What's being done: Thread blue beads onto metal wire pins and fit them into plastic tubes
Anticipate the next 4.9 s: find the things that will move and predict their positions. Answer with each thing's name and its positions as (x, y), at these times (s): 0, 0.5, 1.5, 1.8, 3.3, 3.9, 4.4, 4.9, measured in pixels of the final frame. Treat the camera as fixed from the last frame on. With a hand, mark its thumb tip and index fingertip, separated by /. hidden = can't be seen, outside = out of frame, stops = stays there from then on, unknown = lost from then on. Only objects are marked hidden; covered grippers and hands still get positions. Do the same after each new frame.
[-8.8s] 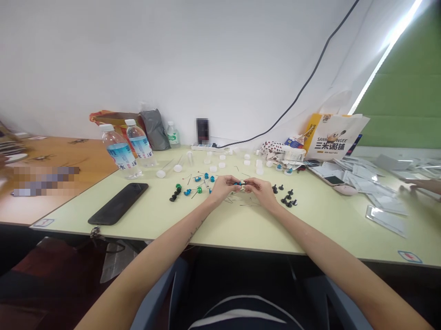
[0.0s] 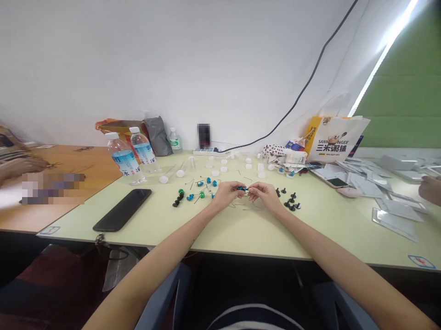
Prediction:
right hand: (250, 190)/(249, 191) (250, 190)/(249, 182) (251, 189)/(249, 184) (249, 192)/(247, 186) (249, 192)/(248, 189) (249, 191)/(248, 190) (249, 191)/(248, 191) (250, 191)/(247, 186)

